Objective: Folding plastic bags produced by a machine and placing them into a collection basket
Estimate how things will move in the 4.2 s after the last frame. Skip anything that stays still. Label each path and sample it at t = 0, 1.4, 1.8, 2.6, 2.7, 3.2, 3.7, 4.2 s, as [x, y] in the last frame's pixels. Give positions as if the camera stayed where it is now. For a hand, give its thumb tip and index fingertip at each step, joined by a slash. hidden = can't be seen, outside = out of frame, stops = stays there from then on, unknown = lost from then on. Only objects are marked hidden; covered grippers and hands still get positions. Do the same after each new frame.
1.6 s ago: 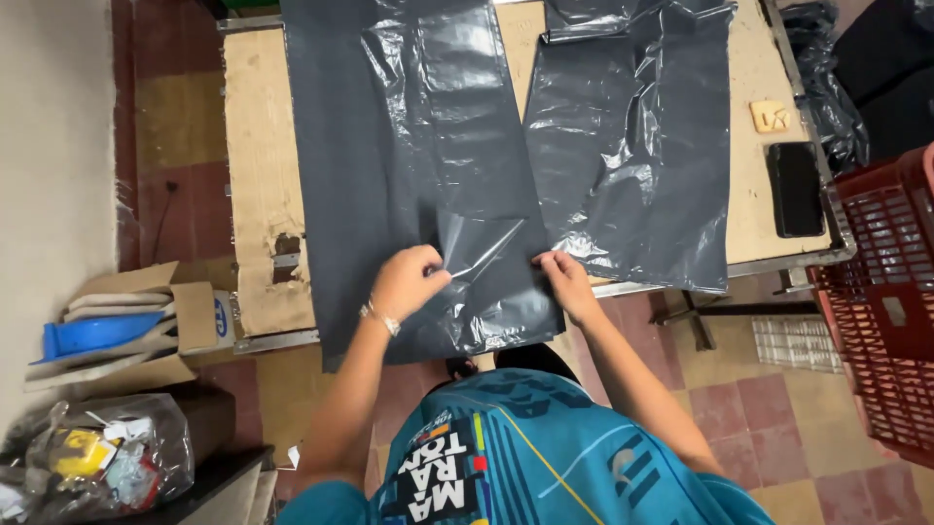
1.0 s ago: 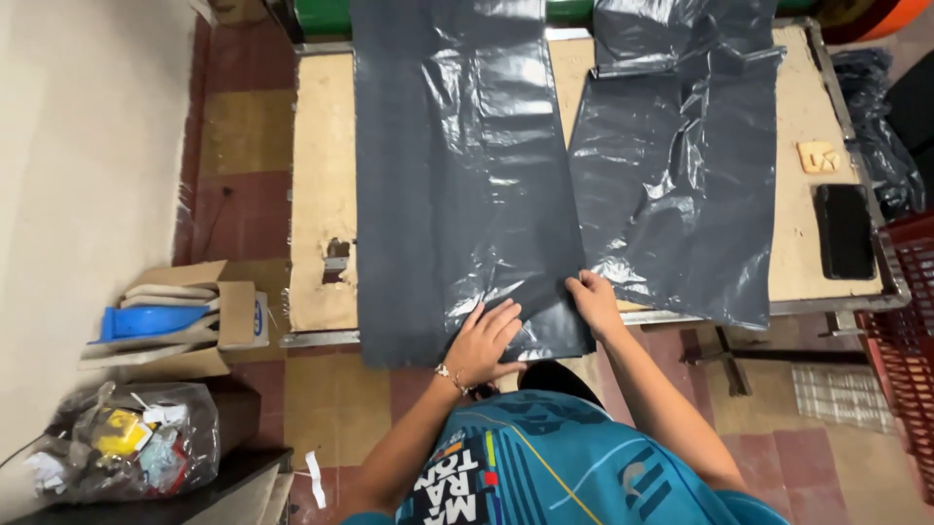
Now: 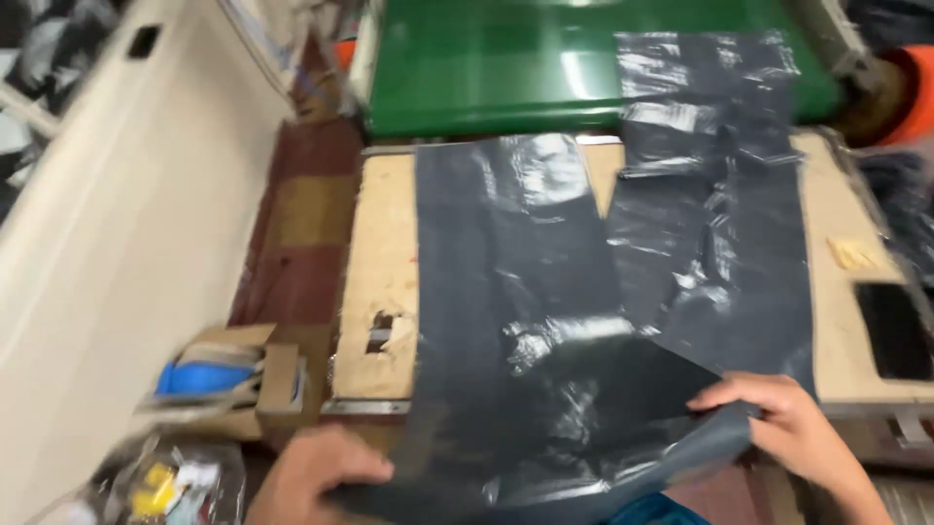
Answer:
black plastic bag stack: [525, 343] [506, 239] [510, 278] [514, 295] [512, 290] [498, 312] [517, 317] [438, 318]
black plastic bag stack: [711, 211] [711, 211] [711, 211] [711, 211] [711, 211] [711, 211] [711, 211] [701, 231]
left hand: [367, 473]/[383, 465] [514, 239]/[512, 228] [403, 227]/[440, 234] [523, 295]/[495, 257] [504, 316]/[474, 271] [483, 384]/[471, 383] [457, 317]/[447, 325] [566, 360]/[574, 314]
right hand: [731, 411]/[694, 403] [553, 146]/[564, 140] [604, 267]/[601, 268] [528, 272]/[542, 232] [542, 263]/[559, 223] [506, 386]/[489, 359] [566, 352]/[559, 353] [766, 363]/[824, 376]

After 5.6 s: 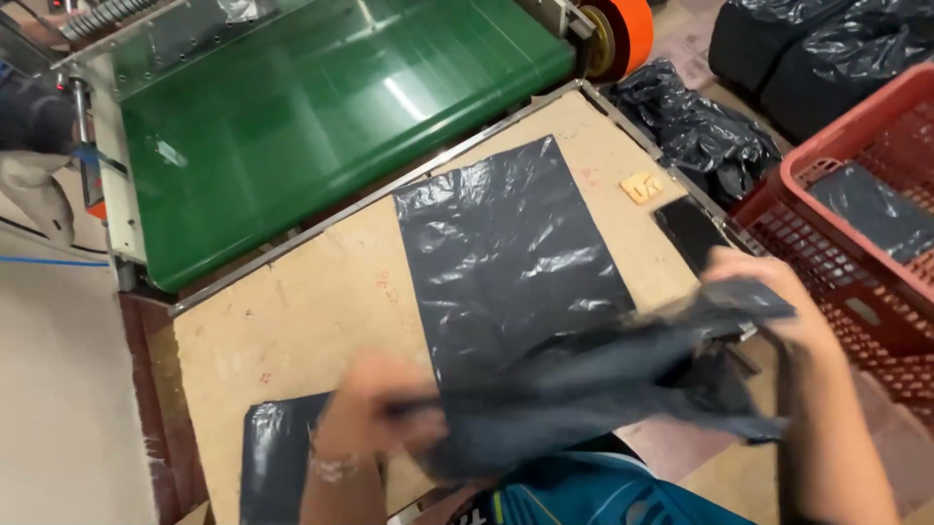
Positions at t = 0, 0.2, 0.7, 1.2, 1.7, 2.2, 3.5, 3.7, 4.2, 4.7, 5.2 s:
black plastic bag stack: [562, 343] [523, 284] [507, 270] [505, 267] [519, 311] [518, 314] [557, 311] [561, 310] [405, 403] [311, 446] [330, 452]
left hand: [449, 417]/[433, 407] [406, 201]/[409, 196] [410, 248]/[398, 254] [507, 251]/[501, 246] [397, 280]/[418, 278] [518, 300]/[499, 269] [502, 296]/[484, 305] [510, 292]/[491, 292] [328, 456]/[300, 462] [256, 445]/[238, 459] [298, 430]/[277, 433]
right hand: [745, 300]/[710, 282] [613, 184]/[619, 189] [555, 175]/[562, 156] [528, 175]/[544, 162] [603, 297]/[603, 290] [498, 287]/[496, 261] [602, 343]/[602, 348] [603, 342]/[598, 344] [460, 367]/[459, 354] [345, 429]/[355, 404] [361, 436]/[343, 375]

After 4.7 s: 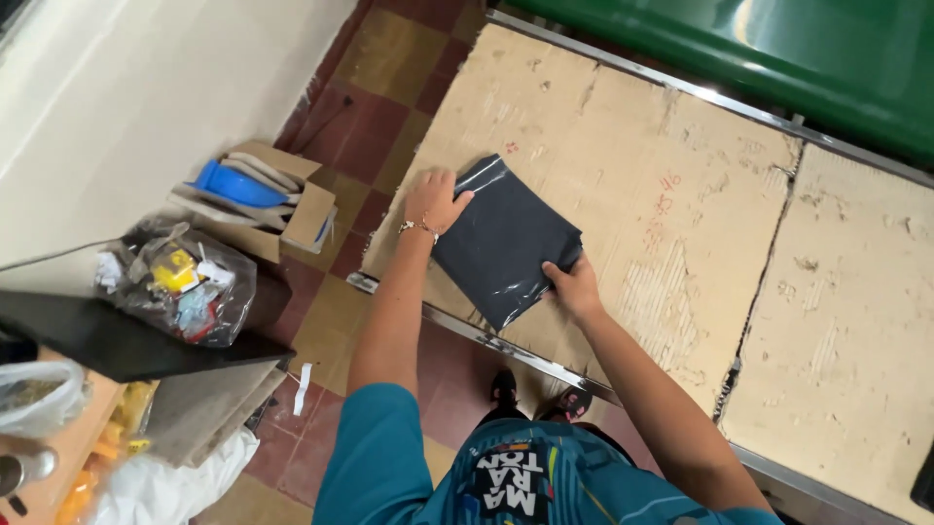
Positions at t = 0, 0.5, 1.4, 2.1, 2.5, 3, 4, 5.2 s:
black plastic bag stack: [504, 241] [589, 282] outside outside outside outside hidden hidden
left hand: [473, 195]/[449, 188] [566, 235]/[550, 219] [907, 447]/[890, 422] [899, 452]/[875, 421] [828, 415]/[811, 384] [601, 340]/[595, 315] [599, 244]/[591, 247] [614, 228]/[604, 230]
right hand: [544, 261]/[560, 251] [603, 296]/[630, 237] outside outside outside [812, 345]/[855, 332] [727, 330]/[767, 316] [735, 327]/[762, 318]

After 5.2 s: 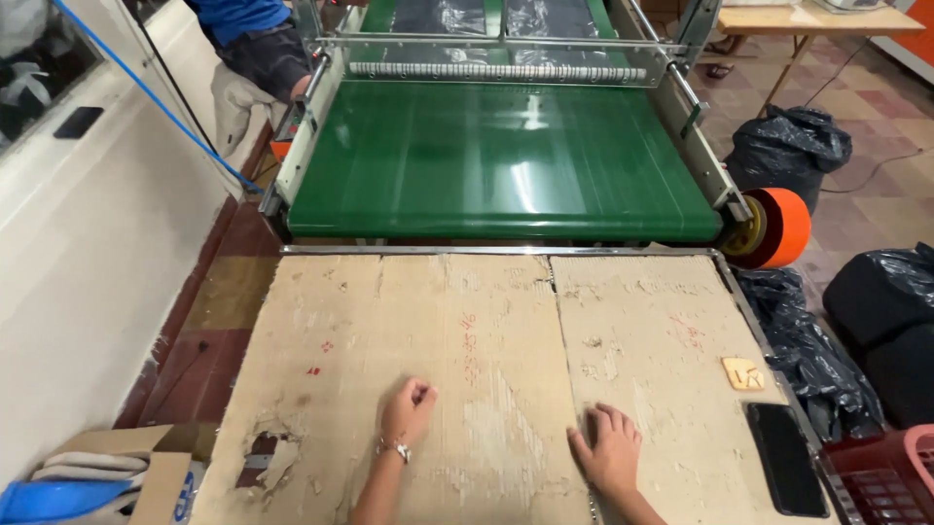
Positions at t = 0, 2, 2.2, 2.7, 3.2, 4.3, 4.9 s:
black plastic bag stack: [435, 26] [383, 412] [385, 442] [409, 370] [413, 387] [413, 434] [415, 446]
right hand: [574, 429]/[591, 409] [504, 478]/[521, 444] outside [485, 392]/[504, 385] [513, 460]/[529, 432] [493, 441]/[493, 441] outside/[375, 500]

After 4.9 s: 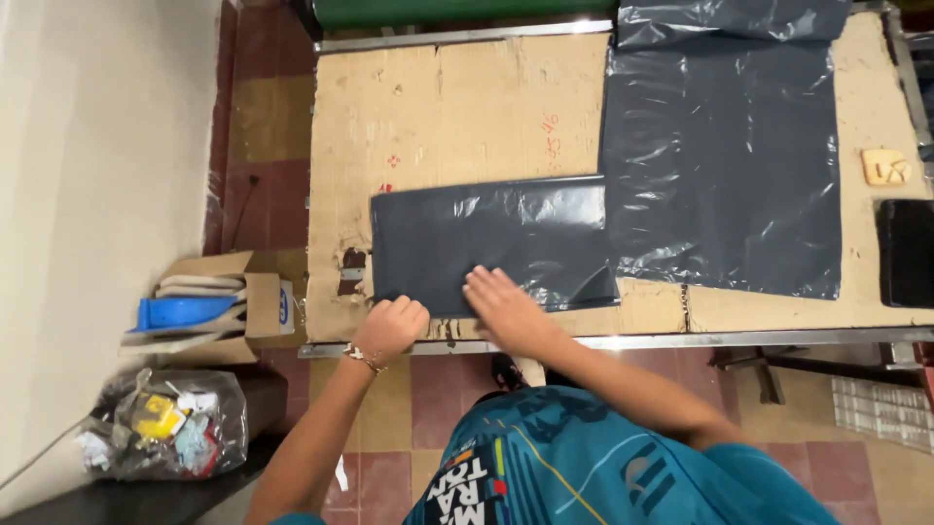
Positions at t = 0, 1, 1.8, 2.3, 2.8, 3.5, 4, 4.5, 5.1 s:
black plastic bag stack: [493, 245] [441, 255] [432, 248] stops
black plastic bag stack: [724, 124] [763, 114] [830, 67] outside [708, 167] [718, 155] [746, 176] [697, 218] [710, 208]
left hand: [426, 323]/[422, 321] [386, 238]/[370, 242] [617, 249]/[628, 234] [722, 382]/[677, 385] [588, 102]/[577, 110] [667, 118]/[665, 106] [580, 100]/[627, 119] [584, 161]/[564, 146] [650, 254]/[629, 193]
right hand: [487, 335]/[467, 289] [773, 264]/[779, 257] [912, 202]/outside outside [826, 79]/[824, 90] [781, 79]/[806, 46] [847, 161]/[863, 153] [796, 297]/[790, 283] [756, 211]/[791, 180]

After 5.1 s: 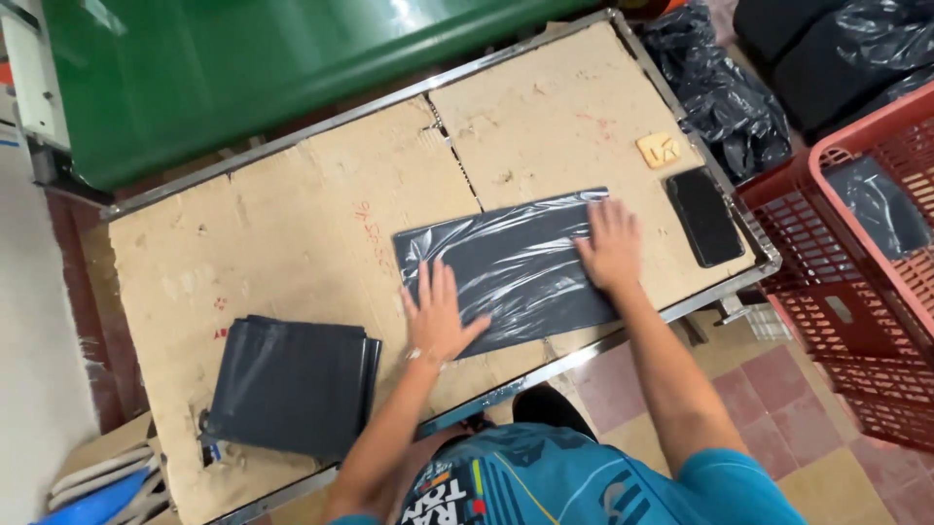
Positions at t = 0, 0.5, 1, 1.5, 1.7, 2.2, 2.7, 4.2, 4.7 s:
black plastic bag stack: [511, 273] [543, 298] [573, 272] [575, 307] [453, 353] [297, 380] [316, 386] [826, 222] outside
left hand: [489, 320]/[451, 269] [547, 302]/[539, 319] [518, 249]/[498, 253] [510, 314]/[501, 326] [374, 402]/[346, 396] [222, 373]/[205, 389] [278, 362]/[257, 351] [663, 296]/[658, 293] [683, 303]/[674, 298]
right hand: [570, 239]/[585, 204] [551, 366]/[543, 348] [605, 322]/[603, 333] [598, 329]/[599, 312] [498, 337]/[500, 315] [349, 372]/[357, 349] [329, 396]/[333, 321] [848, 248]/[851, 248] [740, 132]/[723, 116]

